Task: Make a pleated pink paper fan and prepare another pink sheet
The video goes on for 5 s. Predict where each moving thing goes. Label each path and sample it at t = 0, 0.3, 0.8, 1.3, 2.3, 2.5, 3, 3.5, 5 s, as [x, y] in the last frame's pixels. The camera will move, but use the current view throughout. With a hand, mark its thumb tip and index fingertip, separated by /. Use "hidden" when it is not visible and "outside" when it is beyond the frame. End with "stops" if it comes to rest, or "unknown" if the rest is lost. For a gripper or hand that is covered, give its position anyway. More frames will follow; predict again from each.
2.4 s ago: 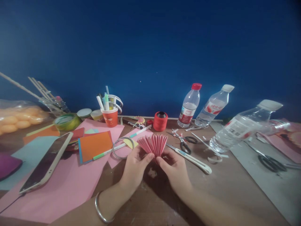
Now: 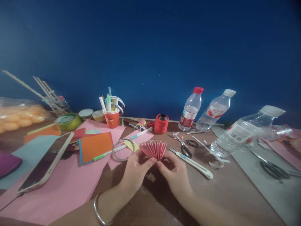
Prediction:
pleated pink paper fan with green edge: [154, 149] [154, 150] [154, 150] [154, 151] [157, 166] [159, 162] [161, 162] [164, 158] [162, 146]
left hand: [156, 157]/[155, 150] [156, 157]/[155, 150] [157, 158]/[156, 150] [156, 158]/[155, 157] [159, 172]/[163, 172] [158, 167]/[164, 167] [161, 165]/[160, 173] [163, 163]/[161, 175] [161, 160]/[160, 151]
right hand: [157, 162]/[156, 159] [157, 162]/[155, 159] [157, 162]/[155, 160] [155, 161]/[153, 161] [153, 187]/[155, 161] [157, 167]/[161, 168] [162, 159]/[161, 161] [170, 148]/[167, 149] [160, 156]/[157, 154]

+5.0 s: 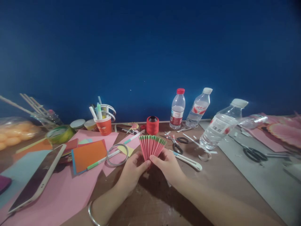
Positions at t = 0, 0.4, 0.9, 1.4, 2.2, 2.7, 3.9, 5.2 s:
pleated pink paper fan with green edge: [152, 146] [151, 146] [147, 143] [147, 139] [144, 137] [143, 137] [149, 144] [149, 148]
left hand: [152, 160]/[151, 152] [150, 159]/[150, 151] [145, 153]/[144, 149] [141, 151]/[138, 149] [136, 149]/[134, 150] [135, 148]/[133, 150] [145, 155]/[144, 154] [148, 160]/[145, 156]
right hand: [150, 156]/[148, 154] [151, 153]/[151, 153] [154, 148]/[154, 147] [158, 146]/[158, 145] [156, 147]/[157, 148] [158, 146]/[160, 146] [149, 157]/[150, 156] [153, 160]/[155, 147]

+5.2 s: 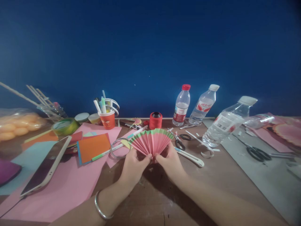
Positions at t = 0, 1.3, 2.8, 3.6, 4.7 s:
pleated pink paper fan with green edge: [152, 142] [150, 143] [151, 140] [149, 133] [149, 127]
left hand: [151, 154]/[148, 150] [149, 156]/[145, 149] [150, 151]/[146, 146] [140, 144]/[137, 146] [130, 139]/[128, 143]
right hand: [156, 154]/[158, 142] [154, 157]/[154, 144] [153, 151]/[154, 146] [159, 144]/[160, 142] [168, 135]/[171, 136]

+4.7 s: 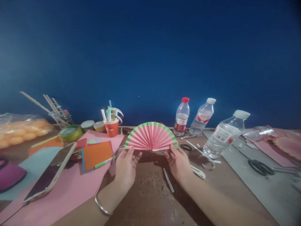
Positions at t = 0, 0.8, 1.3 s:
pleated pink paper fan with green edge: [151, 136] [152, 147] [151, 155]
left hand: [134, 147]/[131, 151] [143, 154]/[143, 153] [153, 166]/[152, 163]
right hand: [170, 145]/[173, 146] [156, 158]/[158, 157] [154, 170]/[153, 166]

